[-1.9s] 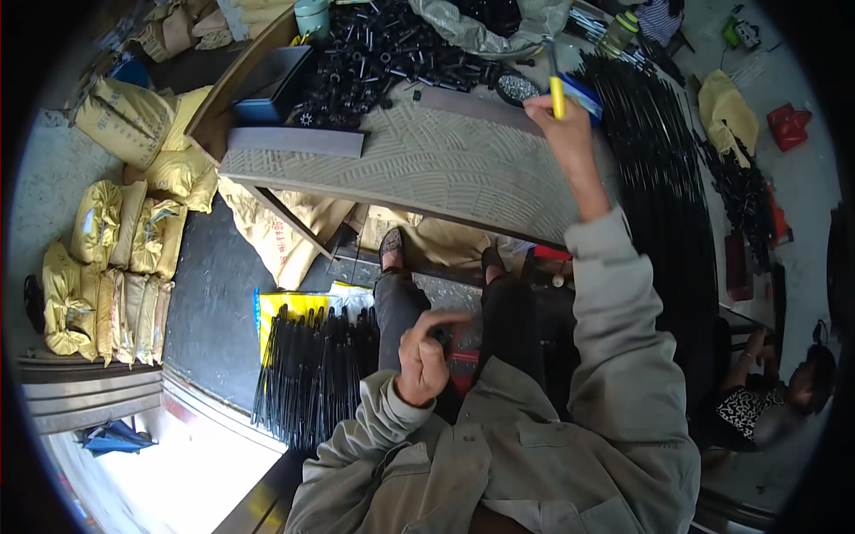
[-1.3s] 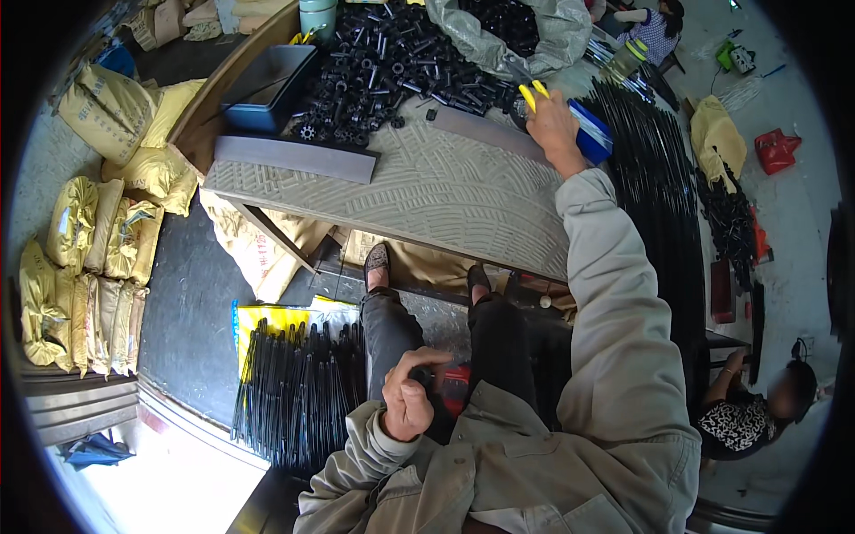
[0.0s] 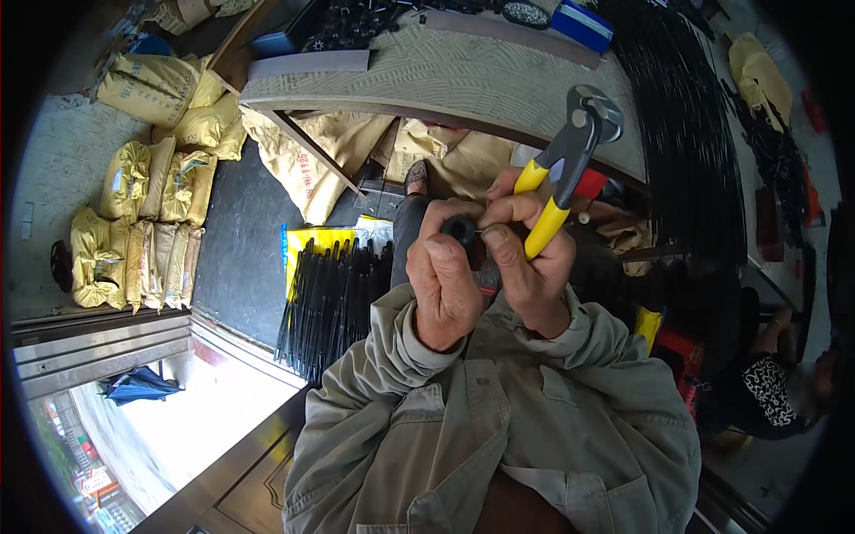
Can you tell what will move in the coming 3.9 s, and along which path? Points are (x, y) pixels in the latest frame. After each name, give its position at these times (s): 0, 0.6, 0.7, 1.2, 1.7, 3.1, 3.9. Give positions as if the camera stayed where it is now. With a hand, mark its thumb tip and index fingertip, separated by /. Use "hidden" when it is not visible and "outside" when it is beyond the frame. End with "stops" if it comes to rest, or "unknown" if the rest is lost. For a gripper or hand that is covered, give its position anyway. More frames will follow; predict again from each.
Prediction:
yellow-handled end-cutting pliers: (565, 163) (473, 202) (479, 226) (474, 223) (474, 239) (580, 103) (580, 103)
black umbrella rib bundle with hub: (458, 232) (388, 230) (386, 230) (404, 242) (406, 242) hidden (354, 297)
left hand: (433, 237)/(474, 211) (349, 229)/(415, 214) (351, 231)/(416, 219) (371, 249)/(421, 224) (386, 250)/(430, 216) unknown
right hand: (485, 232)/(486, 220) (480, 220)/(470, 201) (521, 226)/(507, 213) (530, 206)/(517, 186) (531, 250)/(509, 230) (632, 95)/(656, 89) (686, 16)/(693, 34)

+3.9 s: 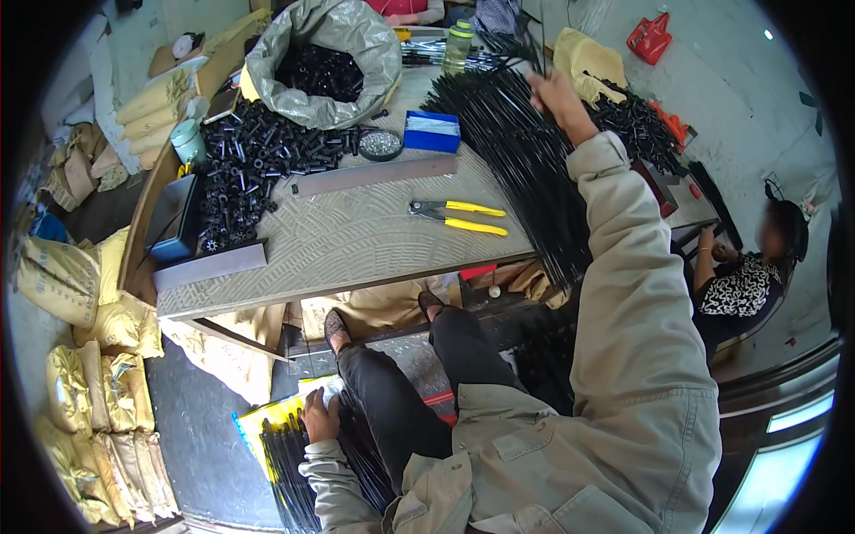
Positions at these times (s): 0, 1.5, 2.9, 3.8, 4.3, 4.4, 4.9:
bunch of black umbrella ribs: (537, 73) (394, 221) (399, 275) (371, 242) (367, 260) (372, 260) (377, 255)
left hand: (336, 398)/(320, 388) (374, 167)/(386, 169) (389, 230)/(378, 194) (361, 141)/(377, 126) (371, 302)/(362, 222) (390, 306)/(379, 229) (398, 288)/(392, 236)
right hand: (523, 74)/(532, 87) (411, 238)/(392, 241) (446, 334)/(407, 342) (389, 305)/(376, 304) (383, 327)/(372, 330) (378, 318)/(372, 323) (387, 320)/(381, 320)

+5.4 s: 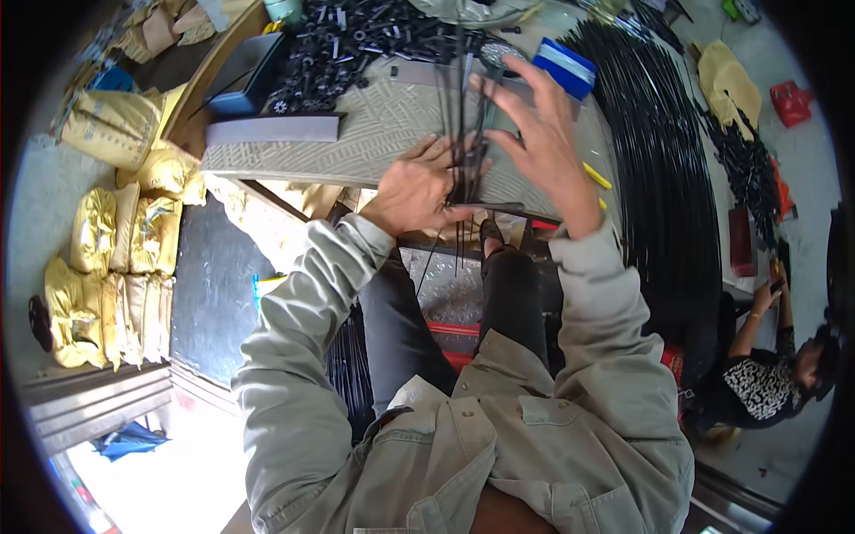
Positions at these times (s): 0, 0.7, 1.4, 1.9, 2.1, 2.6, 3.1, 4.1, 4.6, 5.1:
bunch of black umbrella ribs: (462, 160) (469, 164) (466, 159) (466, 195) (465, 160) stops
thin silver wire: hidden hidden hidden hidden hidden (563, 50) (500, 68) (501, 65) (493, 59) (496, 66)
left hand: (477, 209)/(485, 159) (481, 217)/(456, 122) (469, 228)/(450, 133) (476, 219)/(489, 159) (472, 217)/(487, 160) (472, 219)/(483, 152) (471, 220)/(482, 153) (470, 213)/(482, 142) (478, 212)/(488, 143) (477, 207)/(491, 145)
right hand: (501, 122)/(492, 91) (486, 72)/(464, 63) (451, 25)/(436, 10) (457, 88)/(437, 92) (496, 58)/(483, 53) (563, 63)/(563, 62) (502, 73)/(499, 71) (501, 70)/(497, 70) (492, 69)/(494, 60) (509, 74)/(508, 74)

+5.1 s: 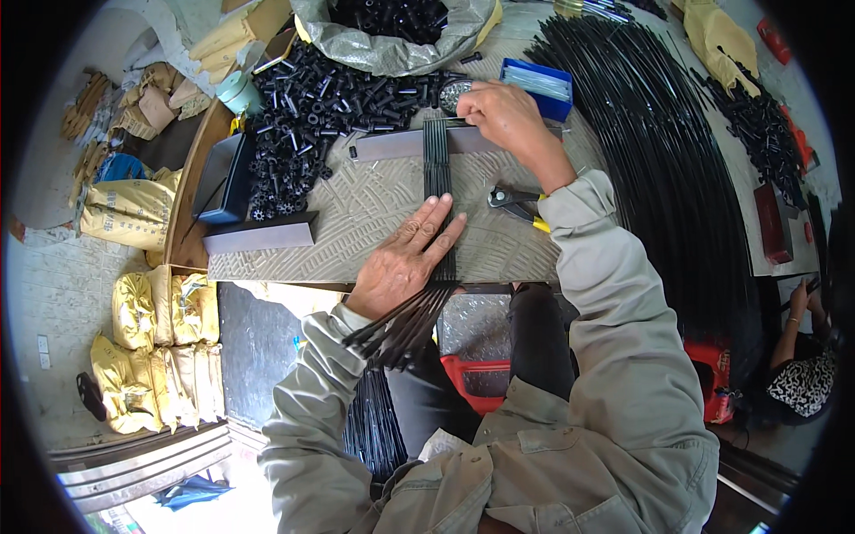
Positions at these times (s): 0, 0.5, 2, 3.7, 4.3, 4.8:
left hand: (462, 283)/(463, 216) (465, 284)/(452, 206) (468, 308)/(456, 223) stops
right hand: (476, 116)/(475, 116) (531, 68)/(533, 66) (494, 120)/(484, 119) (476, 117)/(470, 120) stops

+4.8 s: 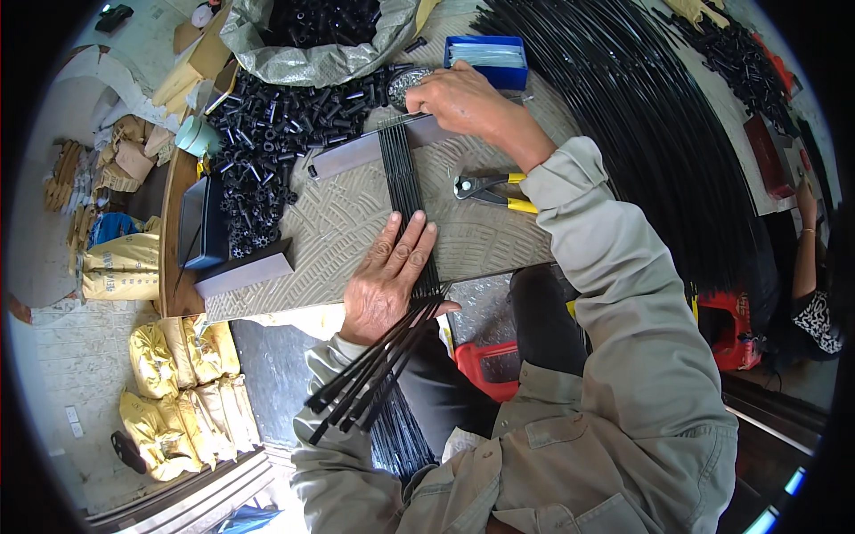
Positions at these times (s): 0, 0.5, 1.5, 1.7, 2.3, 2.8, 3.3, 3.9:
bunch of black umbrella ribs: (418, 254) (418, 251) (419, 243) (418, 233) (395, 361) (408, 355) (399, 348) (394, 358)
thin silver wire: hidden hidden hidden (479, 43) (419, 315) (399, 302) (391, 326) (391, 340)
left hand: (455, 303)/(428, 227) (456, 306)/(433, 229) (453, 288)/(429, 215) (449, 282)/(425, 214) (406, 342)/(378, 221) (402, 317)/(409, 268) (401, 322)/(414, 275) (407, 344)/(414, 292)
right hand: (430, 107)/(425, 111) (425, 106)/(420, 109) (487, 45)/(485, 40) (493, 49)/(491, 48) (497, 309)/(489, 301) (479, 296)/(426, 308) (512, 272)/(419, 328) (477, 309)/(414, 332)

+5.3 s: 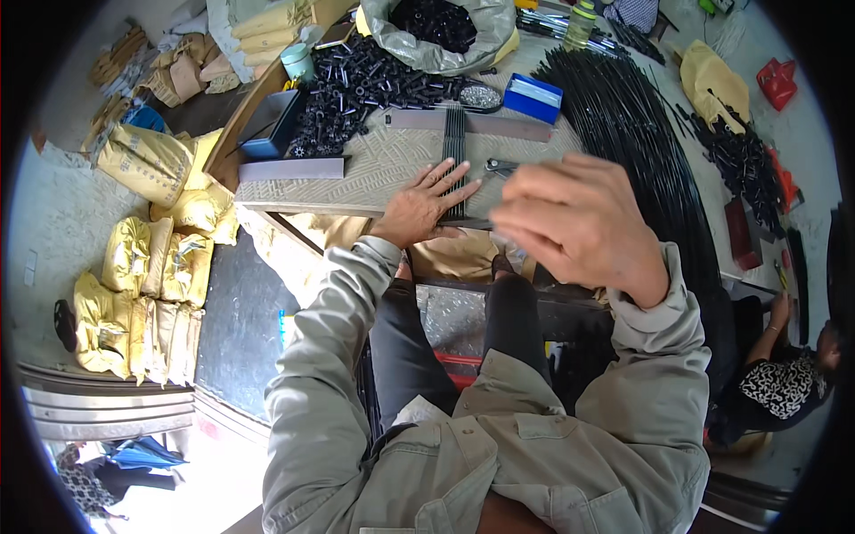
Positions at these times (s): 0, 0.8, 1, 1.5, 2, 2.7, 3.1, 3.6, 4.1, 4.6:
bunch of black umbrella ribs: (456, 187) (440, 238) (446, 282) (464, 313) (480, 344) (458, 331) (450, 338) (442, 308) (447, 304) (453, 319)
thin silver wire: hidden hidden hidden (445, 282) (414, 286) (432, 278) (470, 292) (458, 289) (461, 285) (469, 285)
small black plastic hub: hidden hidden hidden hidden hidden hidden hidden hidden (406, 29) (387, 56)
left hand: (460, 243)/(476, 186) (439, 292)/(445, 268) (454, 344)/(456, 327) (470, 332)/(465, 322) (473, 301)/(492, 307) (463, 293)/(476, 290) (452, 287)/(466, 286) (449, 274)/(461, 272) (451, 272)/(465, 273) (459, 278)/(473, 279)
right hand: (513, 223)/(512, 205) (468, 375)/(455, 364) (465, 397)/(454, 386) (458, 370)/(451, 362) (482, 279)/(461, 263) (481, 282)/(485, 276) (452, 53)/(454, 43) (441, 55)/(444, 40) (414, 28)/(406, 24) (386, 65)/(384, 62)

